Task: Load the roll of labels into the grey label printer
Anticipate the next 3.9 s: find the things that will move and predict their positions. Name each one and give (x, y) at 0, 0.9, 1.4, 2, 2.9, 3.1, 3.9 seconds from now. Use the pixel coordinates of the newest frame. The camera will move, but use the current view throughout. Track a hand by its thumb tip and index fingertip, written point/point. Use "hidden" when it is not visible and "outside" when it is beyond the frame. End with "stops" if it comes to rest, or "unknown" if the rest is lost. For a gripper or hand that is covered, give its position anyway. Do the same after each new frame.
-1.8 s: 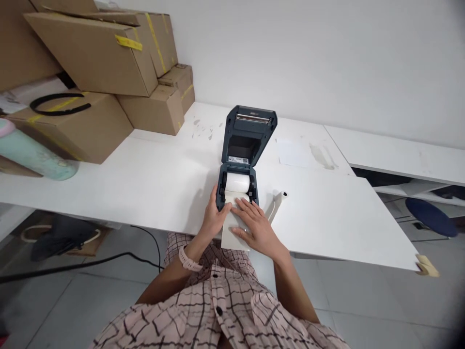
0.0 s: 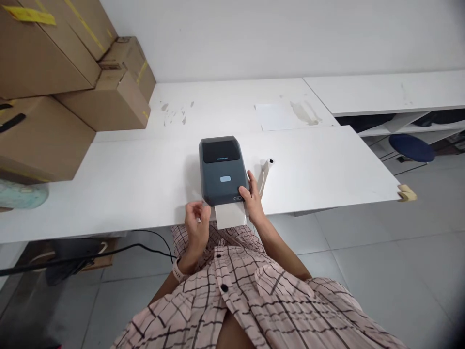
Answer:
grey label printer: (223, 172) (222, 170) (223, 171) (221, 155) (221, 149) stops
large white label roll: (221, 162) (221, 162) (221, 162) (221, 162) (221, 164) (252, 141) (252, 145)
left hand: (210, 202)/(204, 202) (206, 201)/(200, 192) (203, 195)/(198, 180) (205, 168)/(196, 155) (205, 172)/(204, 166) stops
right hand: (240, 185)/(249, 169) (222, 189)/(215, 172) (242, 194)/(248, 176) (237, 122)/(254, 89) (221, 176)/(208, 151) (249, 157)/(240, 132) (268, 169)/(264, 158)

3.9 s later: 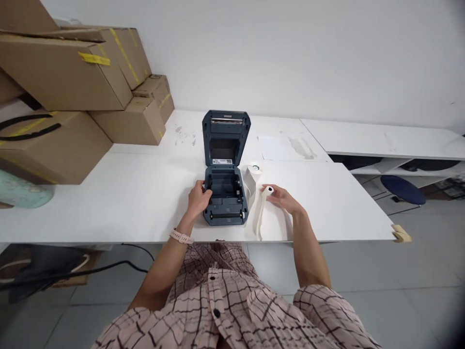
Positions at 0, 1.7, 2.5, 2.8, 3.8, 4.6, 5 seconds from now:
grey label printer: (225, 172) (225, 171) (226, 189) (225, 192) (225, 192) (225, 191) (226, 185)
thin white label roll: (268, 191) (223, 191) (226, 214) (226, 214) (224, 228) (223, 190) (223, 190)
left hand: (208, 191)/(208, 184) (220, 201)/(206, 185) (214, 217)/(201, 200) (215, 200)/(202, 187) (230, 224)/(227, 241) (211, 211)/(205, 193) (206, 187)/(196, 172)
right hand: (267, 196)/(264, 184) (226, 224)/(217, 218) (248, 182)/(241, 174) (240, 199)/(249, 186) (240, 201)/(244, 189) (225, 220)/(230, 197) (252, 170)/(262, 146)

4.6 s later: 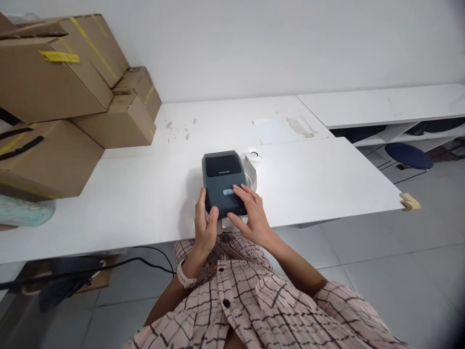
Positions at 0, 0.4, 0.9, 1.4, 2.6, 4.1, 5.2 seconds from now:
grey label printer: (225, 183) (225, 177) (223, 164) (224, 165) (222, 164) (223, 162) (226, 183)
large white label roll: (253, 158) (253, 158) (253, 158) (253, 158) (251, 154) (222, 176) hidden
thin white label roll: (228, 223) (228, 223) (228, 223) (224, 186) (269, 177) stops
left hand: (213, 205)/(204, 187) (204, 181)/(192, 168) (214, 184)/(205, 166) (209, 187)/(202, 166) (210, 187)/(201, 165) (211, 188)/(204, 175) (213, 194)/(197, 184)
right hand: (228, 213)/(231, 189) (250, 157)/(258, 130) (221, 159)/(215, 154) (227, 187)/(215, 181) (249, 158)/(248, 148) (221, 221)/(213, 204) (241, 190)/(250, 174)

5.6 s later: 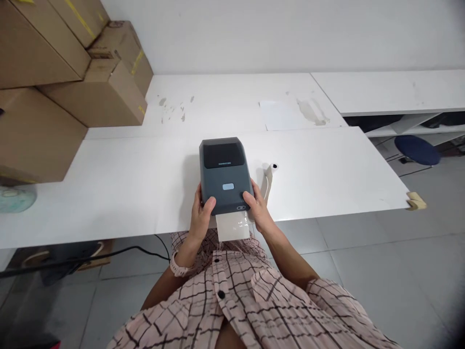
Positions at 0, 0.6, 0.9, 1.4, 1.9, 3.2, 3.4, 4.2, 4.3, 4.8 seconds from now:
grey label printer: (225, 175) (225, 175) (225, 175) (224, 179) (225, 180) (224, 151) stops
large white label roll: hidden hidden hidden hidden hidden (221, 173) (221, 168) (257, 148) stops
left hand: (213, 195)/(206, 178) (210, 196)/(205, 180) (216, 218)/(214, 227) (220, 218)/(212, 233) (225, 209)/(199, 184) (205, 177)/(203, 164) stops
right hand: (243, 189)/(246, 175) (245, 190)/(246, 176) (245, 189)/(246, 175) (230, 202)/(225, 179) (236, 205)/(246, 181) (216, 151)/(212, 136) (218, 174)/(212, 158) (253, 154)/(250, 131) (251, 155)/(249, 133) (269, 180)/(263, 169)

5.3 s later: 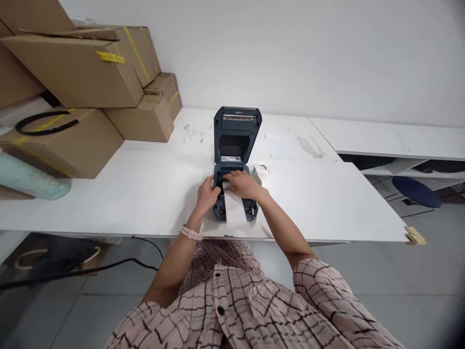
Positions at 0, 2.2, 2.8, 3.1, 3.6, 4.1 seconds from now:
grey label printer: (234, 167) (236, 188) stops
thin white label roll: (230, 185) (239, 224) (239, 224) (239, 224) (239, 224) (233, 224)
right hand: (230, 186)/(222, 179) (251, 199)/(260, 184) (249, 204)/(254, 191) (249, 205)/(254, 190) (248, 206)/(258, 186) (232, 212)/(234, 194)

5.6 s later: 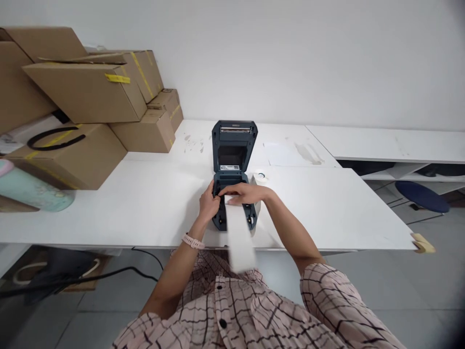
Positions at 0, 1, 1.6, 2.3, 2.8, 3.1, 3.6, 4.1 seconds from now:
grey label printer: (233, 177) (232, 180) (233, 175) (233, 176) (233, 176) (234, 176) (237, 188) (234, 196)
large white label roll: (260, 178) (262, 178) (230, 183) (228, 190) (230, 188) (234, 192) (234, 192) hidden
thin white label roll: (232, 200) (272, 197) stops
left hand: (219, 198)/(215, 179) (217, 198)/(214, 180) (217, 198)/(214, 179) (220, 197)/(215, 178) (222, 194)/(214, 180) (232, 221)/(211, 202) (216, 215)/(203, 201) (225, 209)/(217, 196)
right hand: (228, 203)/(218, 198) (263, 187)/(261, 171) (233, 194)/(228, 175) (231, 227)/(225, 212) (229, 233)/(223, 218) (257, 160)/(256, 143) (263, 175)/(250, 171) (247, 208)/(251, 196)

